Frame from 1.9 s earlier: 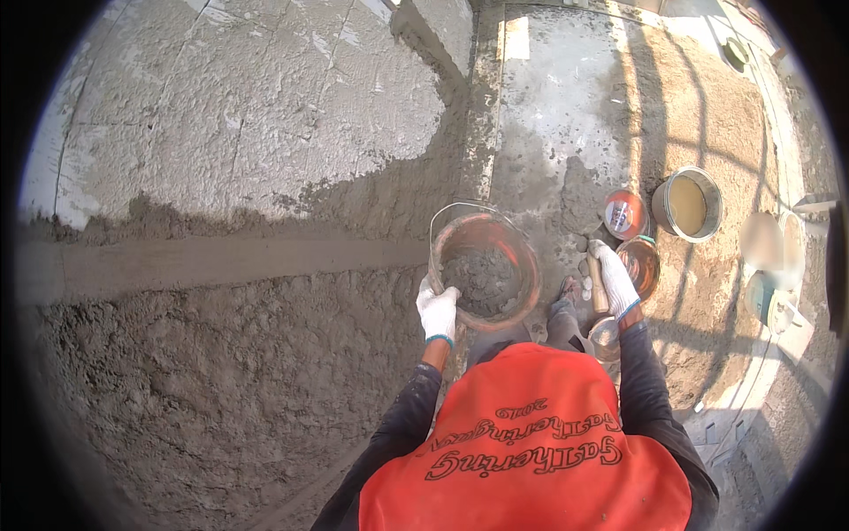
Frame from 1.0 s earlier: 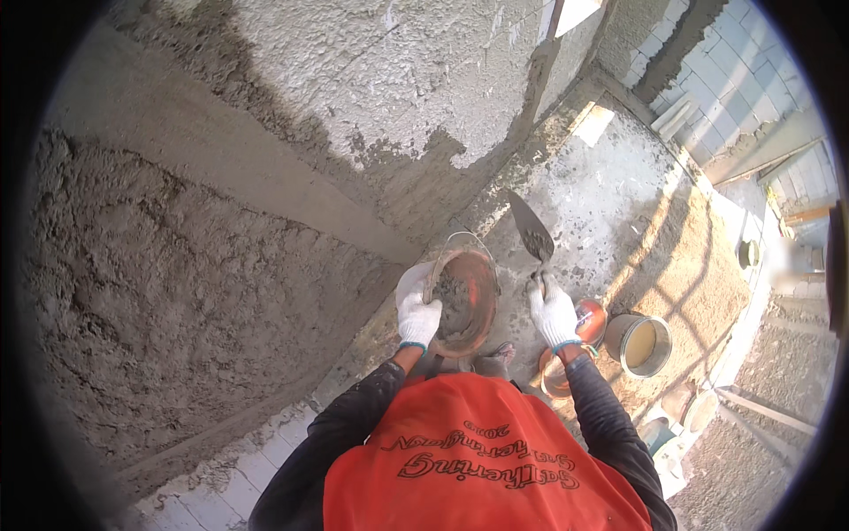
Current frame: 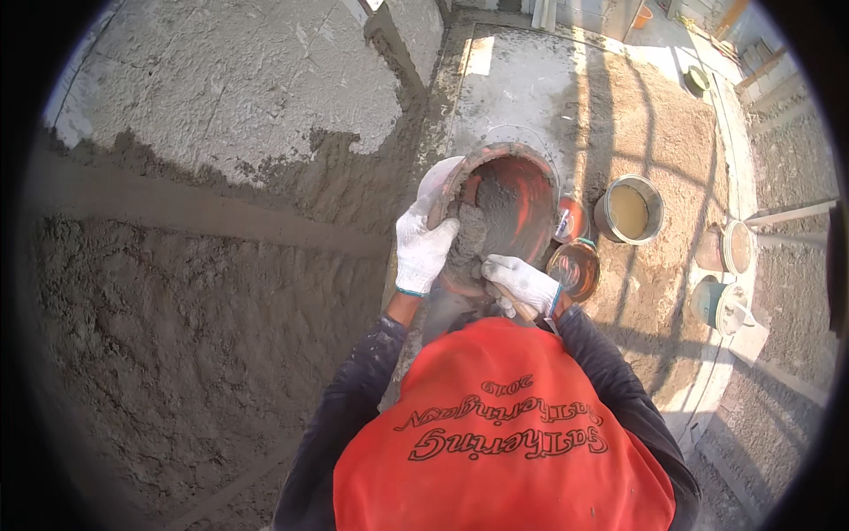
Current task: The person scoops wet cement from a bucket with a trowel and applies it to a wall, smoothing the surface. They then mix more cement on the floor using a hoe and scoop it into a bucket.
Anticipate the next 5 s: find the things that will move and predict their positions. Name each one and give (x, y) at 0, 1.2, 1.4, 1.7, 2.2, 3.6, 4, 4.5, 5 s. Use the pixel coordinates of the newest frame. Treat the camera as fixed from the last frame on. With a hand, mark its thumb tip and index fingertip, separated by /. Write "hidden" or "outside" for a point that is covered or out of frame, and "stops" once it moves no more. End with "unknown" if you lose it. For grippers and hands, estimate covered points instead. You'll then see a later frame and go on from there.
red mortar bucket with wire handle: (494, 216) (347, 346) (322, 368) (345, 364) (349, 358) (370, 314) (387, 263) (398, 232) (383, 220)
pointed trowel with wooden handle: (475, 248) (341, 199) (227, 157) (346, 185) (309, 206) (296, 174) (420, 242) (439, 224) (379, 257)
left hand: (452, 224)/(444, 194) (335, 372)/(322, 357) (326, 393)/(314, 383) (334, 394)/(323, 386) (340, 388)/(328, 379) (353, 338)/(345, 329) (376, 278)/(372, 272) (372, 245)/(366, 224) (347, 260)/(324, 236)
right hand: (485, 270)/(484, 280) (325, 203)/(343, 203) (208, 207)/(223, 200) (332, 201)/(341, 204) (300, 229)/(313, 229) (315, 233)/(324, 212) (438, 252)/(438, 239) (454, 240)/(466, 239) (411, 274)/(406, 286)

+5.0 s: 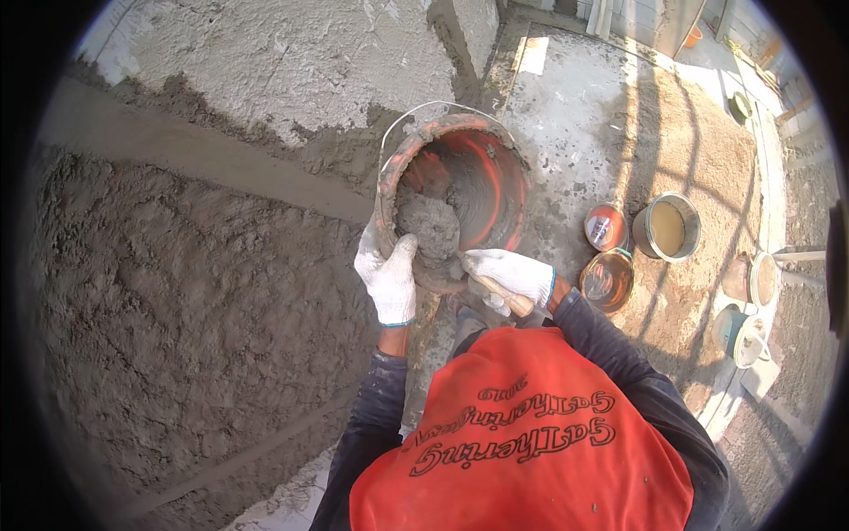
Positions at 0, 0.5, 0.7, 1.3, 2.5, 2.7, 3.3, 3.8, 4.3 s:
red mortar bucket with wire handle: (451, 202) (457, 249) (443, 272) (388, 319) (477, 200) (472, 184) (467, 204) (465, 204) (405, 294)
pointed trowel with wooden handle: (440, 239) (477, 256) (515, 273) (515, 124) (501, 205) (506, 143) (452, 241) (471, 216) (636, 142)
left hand: (410, 238)/(386, 211) (423, 271)/(409, 253) (411, 292)/(401, 278) (364, 341)/(353, 328) (448, 213)/(440, 202) (451, 205)/(443, 189) (416, 231)/(398, 196) (432, 224)/(413, 206) (378, 319)/(365, 304)
right hand: (473, 260)/(464, 272) (495, 277)/(487, 287) (521, 259)/(514, 269) (460, 148)/(482, 152) (536, 229)/(538, 217) (527, 178)/(536, 169) (481, 252)/(469, 262) (495, 241)/(483, 252) (595, 180)/(593, 170)

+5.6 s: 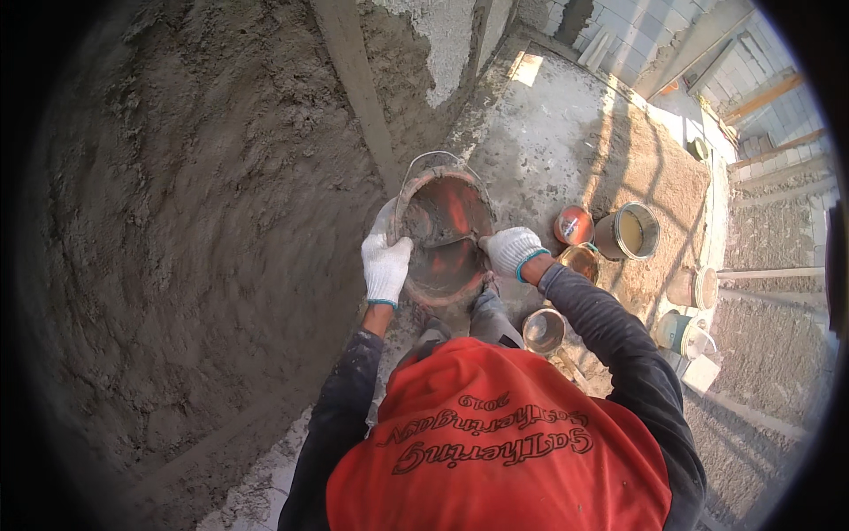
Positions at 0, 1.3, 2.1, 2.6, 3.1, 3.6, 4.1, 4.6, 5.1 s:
red mortar bucket with wire handle: (442, 236) (422, 223) (441, 217) (448, 225) (453, 247) (452, 204) (433, 231) (386, 281) (359, 326)
pointed trowel with wooden handle: (455, 239) (461, 172) (428, 239) (474, 256) (482, 277) (409, 226) (443, 242) (571, 205) (402, 108)
left hand: (407, 239)/(402, 213) (374, 230)/(366, 203) (397, 221)/(394, 174) (444, 243)/(443, 213) (455, 280)/(470, 251) (387, 240)/(365, 189) (402, 244)/(385, 217) (360, 291)/(348, 275) (349, 350)/(349, 349)
right hand: (490, 256)/(492, 248) (467, 215)/(474, 204) (461, 263)/(468, 249) (489, 280)/(495, 267) (492, 280)/(494, 296) (432, 256)/(411, 270) (461, 269)/(449, 285) (562, 222)/(554, 222) (383, 134)/(384, 140)

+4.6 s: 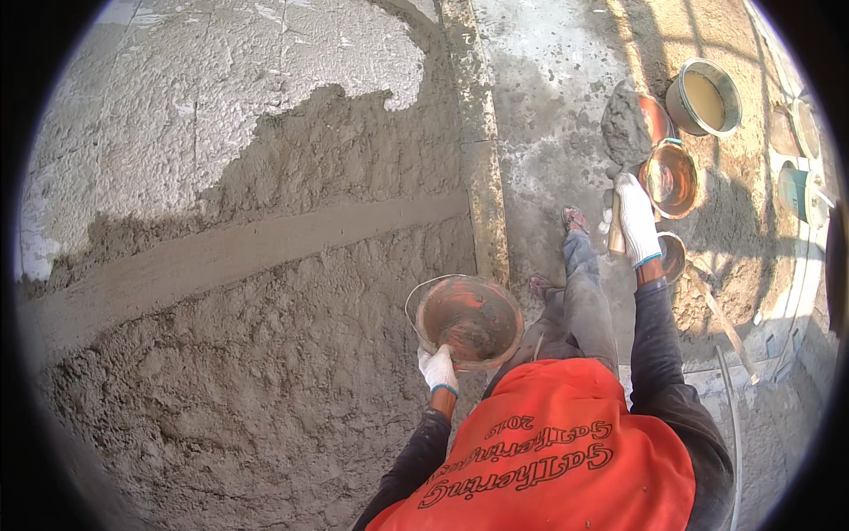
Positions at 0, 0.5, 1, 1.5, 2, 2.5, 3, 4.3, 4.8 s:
red mortar bucket with wire handle: (468, 323) (467, 357) (482, 293) (430, 321) (432, 351) (448, 243) (457, 337) (530, 256) (560, 170)
pointed trowel with wooden handle: (624, 146) (363, 164) (501, 287) (478, 234) (442, 345) (463, 260) (684, 48) (645, 407) (670, 310)
left hand: (447, 348)/(432, 335) (465, 388)/(466, 386) (477, 325)/(463, 306) (438, 346)/(406, 321) (413, 370)/(380, 340) (447, 296)/(422, 269) (452, 365)/(437, 352) (493, 273)/(498, 268) (529, 189)/(530, 186)
right hand: (621, 178)/(613, 177) (364, 226)/(375, 220) (544, 300)/(550, 288) (513, 273)/(524, 259) (482, 336)/(476, 347) (527, 282)/(500, 287) (499, 106)/(551, 76) (623, 408)/(622, 408) (640, 340)/(635, 348)

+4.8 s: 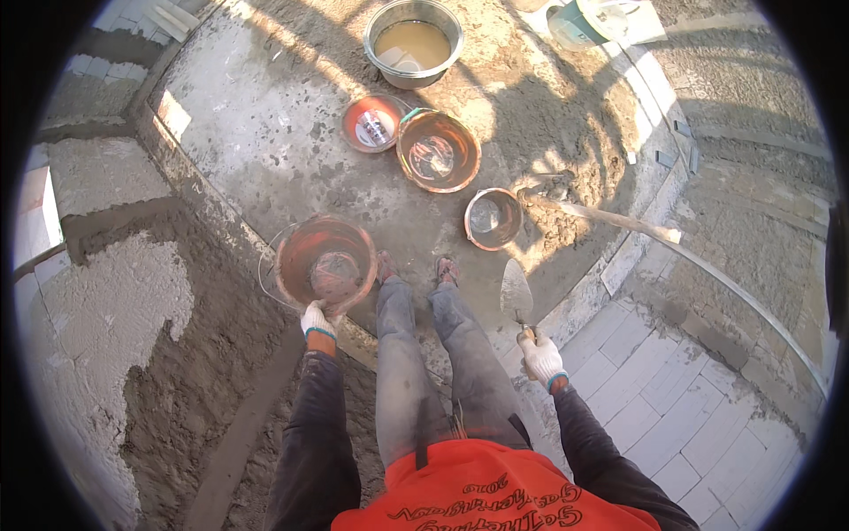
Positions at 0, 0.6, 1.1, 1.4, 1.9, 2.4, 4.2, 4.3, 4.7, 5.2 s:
red mortar bucket with wire handle: (326, 265) (318, 187) stops
pointed trowel with wooden handle: (517, 300) (347, 239) (346, 237) (346, 237) hidden hidden hidden hidden hidden hidden
hoe with long wooden handle: (604, 216) (604, 216) (604, 216) (604, 216) (604, 216) (594, 240) (537, 130) (535, 131) (526, 146) (517, 163)
left hand: (322, 300)/(323, 294) (316, 216)/(322, 220) (341, 253)/(343, 258) (353, 196)/(353, 201) (414, 180)/(413, 180) (559, 232)/(542, 255) (592, 166)/(581, 154) (589, 166)/(577, 153) (579, 175)/(568, 163) (568, 202)/(563, 199)
right hand: (520, 337)/(525, 340) (354, 278)/(363, 270) (487, 278)/(498, 272) (570, 269)/(580, 261) (660, 250)/(677, 232) (639, 280)/(640, 278) (614, 201)/(615, 201) (634, 195)/(631, 199) (600, 227)/(577, 224) (535, 268)/(529, 273)

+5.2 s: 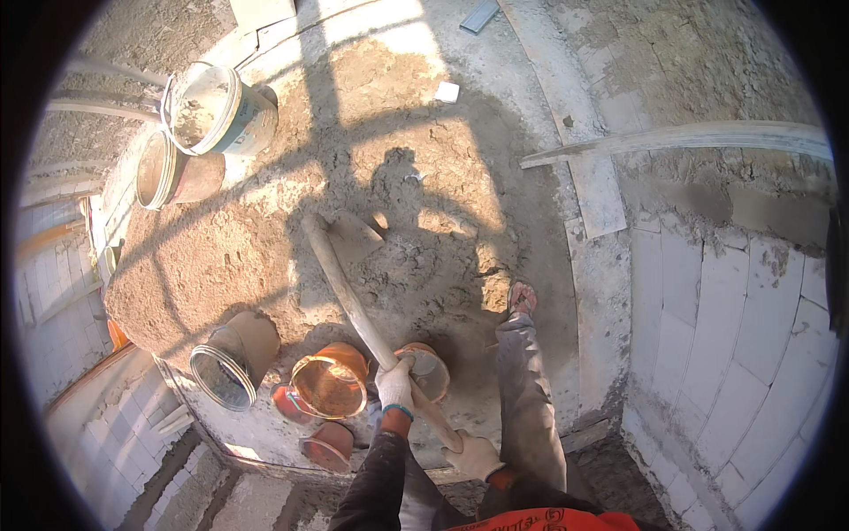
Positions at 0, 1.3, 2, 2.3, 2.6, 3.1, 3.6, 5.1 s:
hoe with long wooden handle: (367, 332) (433, 207) (381, 315) (365, 301) (333, 312) hidden hidden (349, 347)
left hand: (412, 355)/(408, 354) (452, 234)/(441, 235) (395, 371)/(383, 365) (405, 347)/(394, 340) (417, 364)/(426, 367) (354, 390)/(370, 395) (367, 379)/(381, 387) (324, 393)/(326, 377)
right hand: (443, 453)/(455, 440) (440, 335)/(445, 332) (395, 460)/(401, 448) (416, 439)/(429, 423) (384, 439)/(408, 424) (369, 434)/(392, 421) (384, 416)/(403, 404) (355, 431)/(369, 416)

